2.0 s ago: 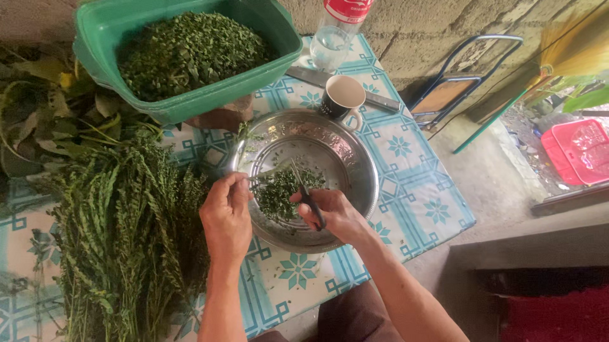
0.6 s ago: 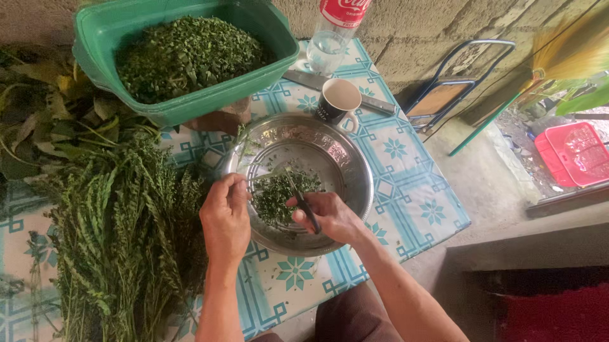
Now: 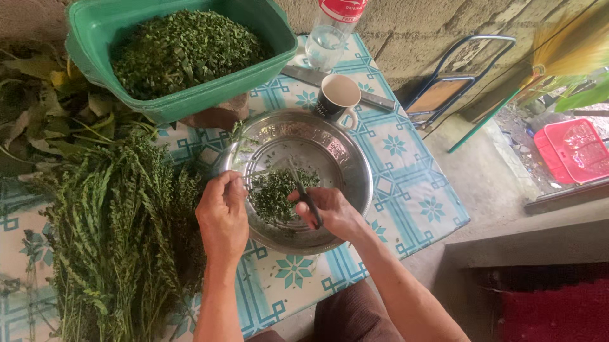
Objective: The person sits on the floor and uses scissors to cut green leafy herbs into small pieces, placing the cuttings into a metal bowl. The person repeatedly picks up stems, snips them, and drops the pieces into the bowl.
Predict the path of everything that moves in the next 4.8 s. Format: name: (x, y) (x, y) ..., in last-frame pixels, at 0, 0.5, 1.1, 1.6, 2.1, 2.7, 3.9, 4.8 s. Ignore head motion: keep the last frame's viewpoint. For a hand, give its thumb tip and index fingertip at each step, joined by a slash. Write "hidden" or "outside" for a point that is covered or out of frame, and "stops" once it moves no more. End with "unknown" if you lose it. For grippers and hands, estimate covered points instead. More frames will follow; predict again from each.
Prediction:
black-handled scissors: (303, 195) (298, 197) (298, 198) (298, 201) (296, 204) (295, 206) stops
small bunch of green herb sprigs: (251, 171) (253, 170) (254, 168) (255, 166) (253, 165) (253, 164) (255, 160) (257, 159)
left hand: (238, 180)/(239, 176) (246, 181)/(245, 176) (249, 180)/(249, 175) (254, 182)/(253, 177) (255, 181)/(255, 177) (259, 182)/(257, 178) stops
right hand: (295, 204)/(289, 200) (290, 211)/(289, 202) (290, 214)/(287, 202) (288, 215)/(288, 204) (288, 220)/(287, 207) (285, 220)/(285, 206) stops

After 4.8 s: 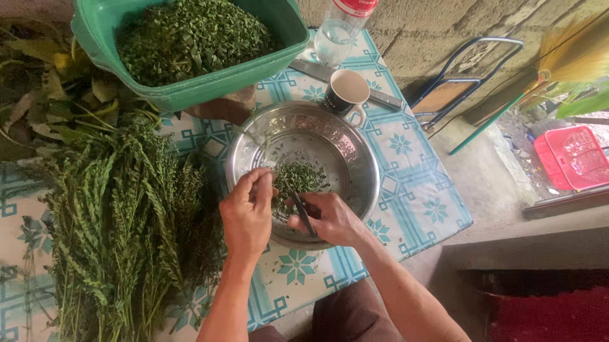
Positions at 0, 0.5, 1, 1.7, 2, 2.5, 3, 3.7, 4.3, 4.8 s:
black-handled scissors: (299, 204) (296, 205) (294, 202) (308, 194) (306, 195) (310, 188) (311, 190) (313, 189) (310, 193) (309, 194)
small bunch of green herb sprigs: (265, 154) (267, 153) (269, 145) (280, 147) (276, 150) (264, 154) (250, 151) (260, 158) stops
left hand: (268, 178)/(269, 171) (266, 181)/(269, 170) (266, 180)/(254, 167) (254, 177)/(252, 169) (249, 176)/(249, 171) (246, 177)/(248, 168) (232, 173)/(235, 167) (237, 175)/(239, 168) stops
right hand: (289, 220)/(291, 207) (287, 223)/(292, 207) (286, 221)/(289, 200) (299, 207)/(296, 200) (301, 213)/(295, 203) (304, 203)/(297, 197) (307, 204)/(299, 201) (310, 200)/(299, 199) (301, 205)/(298, 200) (305, 207)/(296, 204)

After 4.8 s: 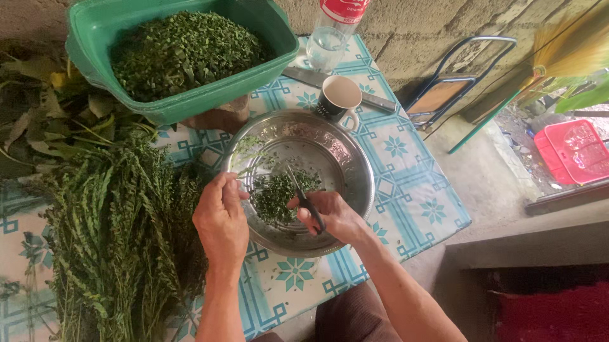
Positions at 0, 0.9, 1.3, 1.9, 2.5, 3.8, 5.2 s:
left hand: (231, 183)/(234, 175) (235, 182)/(237, 175) (234, 182)/(236, 176) (239, 183)/(241, 175) (244, 183)/(243, 174) stops

